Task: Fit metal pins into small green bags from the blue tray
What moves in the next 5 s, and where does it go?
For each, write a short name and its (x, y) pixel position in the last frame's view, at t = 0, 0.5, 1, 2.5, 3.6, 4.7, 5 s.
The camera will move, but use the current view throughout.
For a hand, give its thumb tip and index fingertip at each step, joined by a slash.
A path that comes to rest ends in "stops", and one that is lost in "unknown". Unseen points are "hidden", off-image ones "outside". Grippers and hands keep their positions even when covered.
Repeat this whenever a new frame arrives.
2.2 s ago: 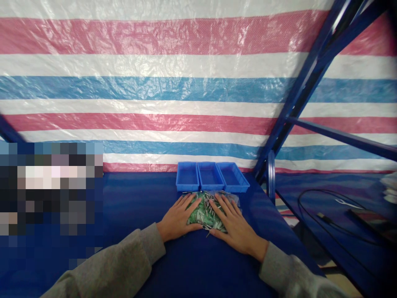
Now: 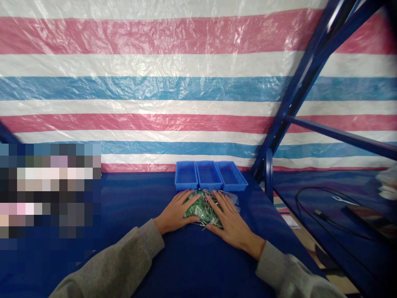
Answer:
left hand: (199, 221)/(200, 196) (198, 228)/(201, 199) (198, 206)/(201, 193) (199, 194)/(201, 193) (199, 195)/(199, 196) (199, 195)/(201, 192) (197, 197)/(199, 187)
right hand: (209, 226)/(208, 198) (211, 230)/(208, 201) (217, 203)/(214, 193) (207, 192)/(205, 192) (208, 192)/(207, 196) (208, 193)/(207, 196) (210, 190)/(209, 189)

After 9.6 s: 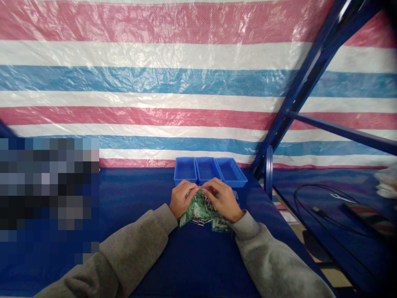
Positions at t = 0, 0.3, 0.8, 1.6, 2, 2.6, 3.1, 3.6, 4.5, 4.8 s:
small clear zip bag: (200, 187) (202, 187) (202, 185) (201, 186) (200, 188) (201, 187) (200, 188) (200, 187) (199, 176) (198, 179)
left hand: (197, 191)/(198, 190) (199, 192)/(200, 188) (198, 192)/(199, 189) (198, 190)/(197, 191) (197, 192)/(199, 194) (197, 190)/(200, 191) (196, 190)/(198, 187) (197, 191)/(196, 187) (196, 186)/(198, 181) (193, 183)/(196, 182)
right hand: (205, 191)/(203, 191) (206, 189)/(204, 190) (207, 188)/(205, 189) (208, 188)/(205, 191) (205, 191)/(202, 189) (206, 190)/(203, 187) (204, 191)/(203, 193) (206, 189)/(204, 192) (210, 178)/(202, 177) (205, 182)/(201, 180)

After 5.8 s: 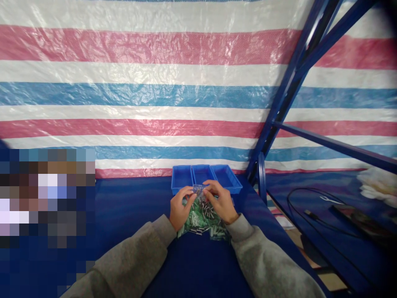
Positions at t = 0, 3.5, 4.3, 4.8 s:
small clear zip bag: (198, 190) (206, 187) (221, 178) (221, 178)
right hand: (205, 191)/(202, 185) (212, 186)/(210, 188) (206, 194)/(203, 191) (206, 192)/(204, 195)

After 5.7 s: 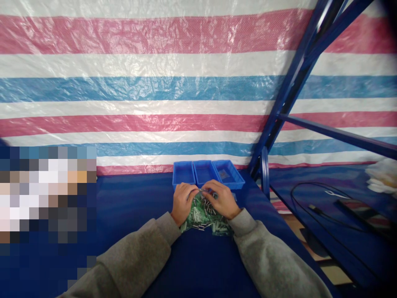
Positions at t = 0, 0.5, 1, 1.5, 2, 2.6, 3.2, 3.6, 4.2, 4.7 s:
left hand: (198, 192)/(199, 192) (198, 192)/(199, 191) (198, 192)/(200, 192) (199, 193)/(200, 188) (199, 192)/(197, 181) (199, 192)/(201, 191) (200, 193)/(200, 192) (200, 193)/(200, 194) (197, 194)/(200, 193) (195, 191)/(196, 182)
right hand: (205, 192)/(203, 192) (206, 190)/(204, 192) (204, 193)/(204, 196) (206, 188)/(206, 191) (207, 189)/(205, 190) (206, 189)/(203, 191) (205, 191)/(203, 192) (205, 191)/(204, 191) (205, 190)/(202, 188) (208, 186)/(206, 180)

